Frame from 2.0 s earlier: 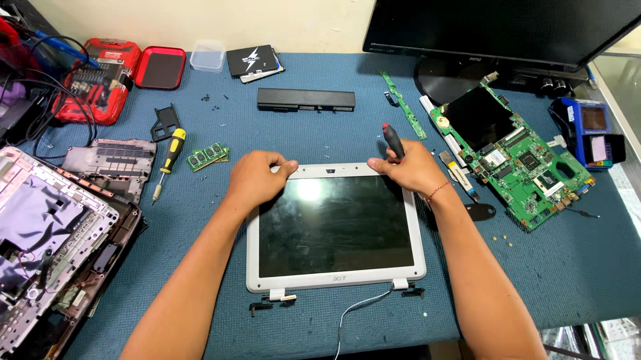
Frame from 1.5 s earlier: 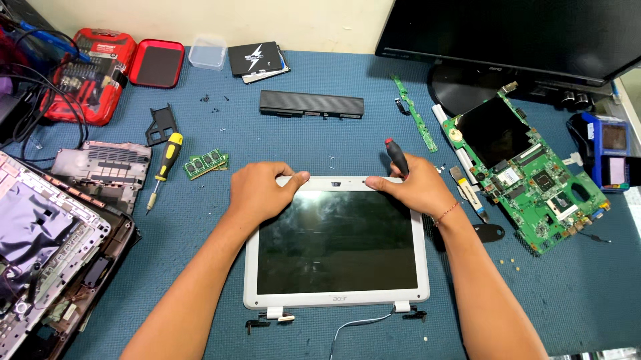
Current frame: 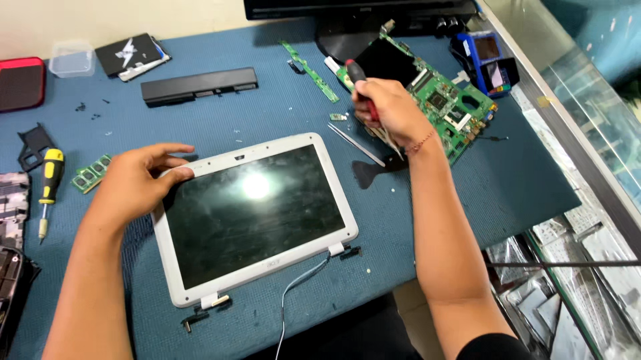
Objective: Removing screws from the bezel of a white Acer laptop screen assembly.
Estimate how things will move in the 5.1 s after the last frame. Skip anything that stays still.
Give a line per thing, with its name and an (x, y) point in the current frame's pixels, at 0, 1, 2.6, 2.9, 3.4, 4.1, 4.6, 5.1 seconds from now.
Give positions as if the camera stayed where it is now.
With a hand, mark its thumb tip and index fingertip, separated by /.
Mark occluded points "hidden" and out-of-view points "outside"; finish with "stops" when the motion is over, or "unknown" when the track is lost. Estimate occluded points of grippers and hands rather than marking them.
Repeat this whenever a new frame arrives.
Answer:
red and black screwdriver: (372, 107) (306, 119) stops
metal tweezers: (357, 145) (357, 145) hidden (283, 135) (254, 154) (252, 156) (293, 132) (283, 144)
left hand: (186, 174)/(193, 152) (220, 166)/(219, 160) (327, 199)/(329, 198) (224, 153)/(226, 144) (229, 156)/(224, 149) (235, 160)/(230, 152) (260, 166)/(253, 144) (267, 165)/(260, 145)
right hand: (357, 88)/(358, 102) (442, 51)/(436, 61) unknown

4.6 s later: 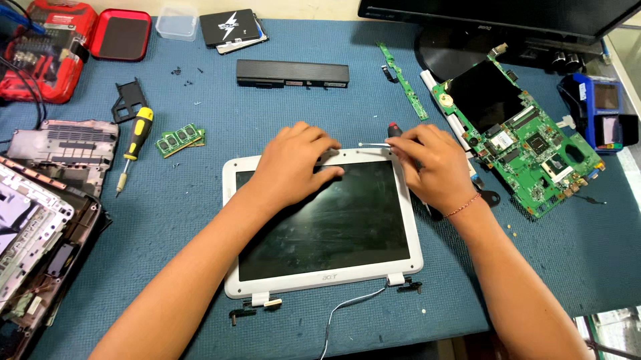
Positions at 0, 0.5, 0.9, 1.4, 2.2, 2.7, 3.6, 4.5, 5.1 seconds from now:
metal tweezers: (383, 146) (364, 154) (365, 155) (384, 143) (521, 223) (500, 247) (492, 245) stops
left hand: (337, 172)/(336, 149) (343, 172)/(341, 150) (344, 172)/(342, 154) (345, 170)/(335, 160) (341, 175)/(345, 157) stops
right hand: (393, 146)/(390, 145) (377, 157)/(373, 155) (376, 156)/(374, 155) (397, 148)/(392, 144) (527, 233)/(524, 221) (506, 259)/(504, 246) (497, 253)/(495, 244) stops

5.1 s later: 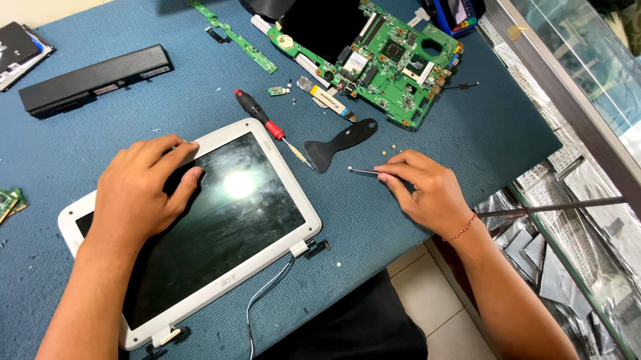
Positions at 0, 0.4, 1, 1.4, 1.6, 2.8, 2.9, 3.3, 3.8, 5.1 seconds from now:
metal tweezers: (373, 172) (280, 121) (269, 119) (267, 120) (272, 113) (291, 95) (298, 90) (397, 133) (409, 158) (328, 152)
small pale rubber screw cap: (350, 168) (260, 124) hidden hidden hidden hidden hidden hidden hidden hidden
small beige rubber screw cap: (384, 153) (384, 153) (384, 153) (384, 153) (384, 153) (384, 153) (384, 153) (384, 153) (384, 153) (308, 155)
left hand: (195, 168)/(193, 147) (224, 153)/(213, 129) (246, 148)/(243, 120) (246, 149)/(243, 126) (246, 147)/(242, 125) (249, 150)/(243, 127) (248, 150)/(243, 127) (248, 147)/(236, 121) (248, 147)/(236, 118) (182, 160)/(173, 129)
right hand: (381, 175)/(375, 169) (291, 122)/(289, 120) (279, 119)/(278, 121) (276, 119)/(276, 122) (283, 112)/(283, 114) (301, 95)/(297, 95) (309, 90)/(304, 91) (403, 139)/(398, 130) (414, 165)/(412, 154) (343, 151)/(332, 146)

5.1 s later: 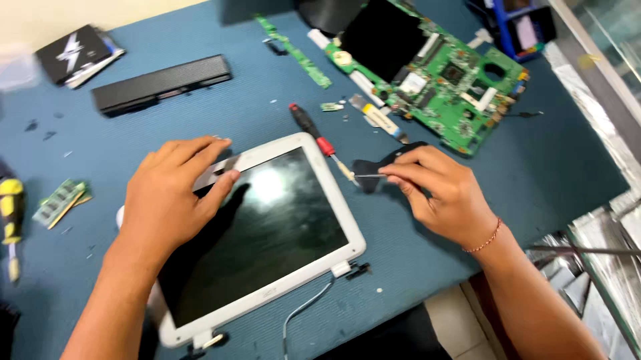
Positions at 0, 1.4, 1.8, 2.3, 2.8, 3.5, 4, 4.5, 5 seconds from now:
metal tweezers: (378, 176) (203, 175) (208, 157) (208, 154) (382, 132) (482, 184) (480, 185) (453, 182) (227, 204)
small beige rubber screw cap: (451, 178) (451, 178) (451, 178) (451, 178) (451, 178) (451, 178) (454, 179) (427, 179) (219, 209)
left hand: (232, 172)/(226, 140) (189, 215)/(175, 188) (190, 212)/(176, 187) (186, 210)/(180, 187) (181, 213)/(178, 189) (173, 216)/(174, 185) (169, 218)/(169, 188) (185, 205)/(185, 184) (131, 196)/(136, 174)
right hand: (394, 176)/(383, 171) (210, 168)/(212, 171) (216, 152)/(216, 156) (218, 149)/(215, 152) (394, 136)/(386, 129) (489, 191)/(485, 181) (489, 190)/(484, 183) (465, 188)/(460, 181) (246, 197)/(236, 200)

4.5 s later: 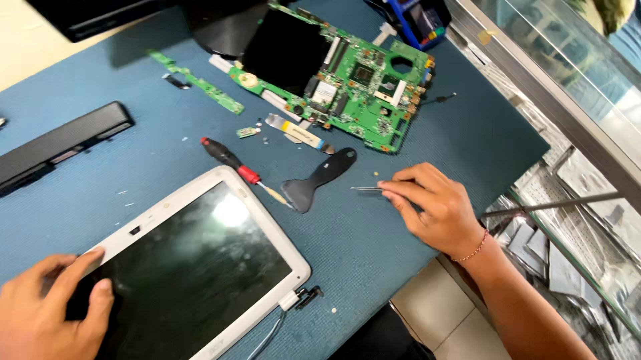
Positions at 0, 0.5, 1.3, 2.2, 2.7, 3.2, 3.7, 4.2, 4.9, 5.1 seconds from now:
metal tweezers: (375, 188) (132, 271) (53, 279) (53, 267) (53, 263) (132, 250) (345, 297) (361, 298) stops
small beige rubber screw cap: (353, 188) (134, 273) hidden hidden hidden hidden hidden hidden hidden hidden
left hand: (101, 274)/(96, 251) (17, 288)/(17, 263) (8, 308)/(17, 291) (17, 300)/(24, 291) (23, 300)/(28, 288) (35, 295)/(33, 282) (31, 277)/(36, 271) (6, 279)/(25, 272) (10, 281)/(26, 276) (11, 283)/(27, 277)
right hand: (387, 191)/(381, 186) (150, 259)/(139, 265) (71, 268)/(60, 277) (70, 256)/(59, 265) (73, 250)/(61, 260) (148, 241)/(125, 244) (364, 290)/(344, 292) (379, 289)/(362, 291) (385, 283)/(366, 290) (382, 288)/(365, 291)

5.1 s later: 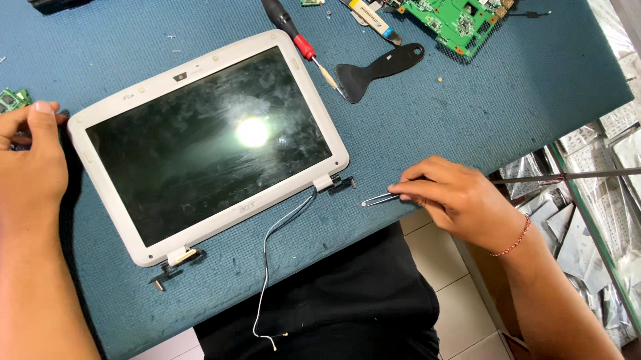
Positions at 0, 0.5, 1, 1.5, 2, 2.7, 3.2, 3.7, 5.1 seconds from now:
metal tweezers: (386, 198) (385, 198) (385, 198) (386, 191) (381, 184) (380, 185) (380, 185) (381, 184) (373, 165)
small white rubber screw cap: (364, 204) (364, 204) (364, 203) (358, 188) (358, 188) (358, 188) (358, 188) (359, 186) (349, 170)
left hand: (40, 106)/(56, 108) (38, 107)/(55, 109) (38, 107)/(56, 109) (38, 108)/(56, 109) (40, 107)/(56, 108) (38, 107)/(55, 108) (40, 107)/(55, 107) (39, 107)/(56, 108) (60, 108)/(61, 99)
right hand: (409, 192)/(391, 191) (409, 191)/(391, 191) (405, 190)/(390, 191) (406, 187)/(390, 184) (402, 181)/(388, 179) (398, 183)/(386, 180) (399, 181)/(386, 180) (406, 178)/(389, 178) (392, 161)/(376, 159)

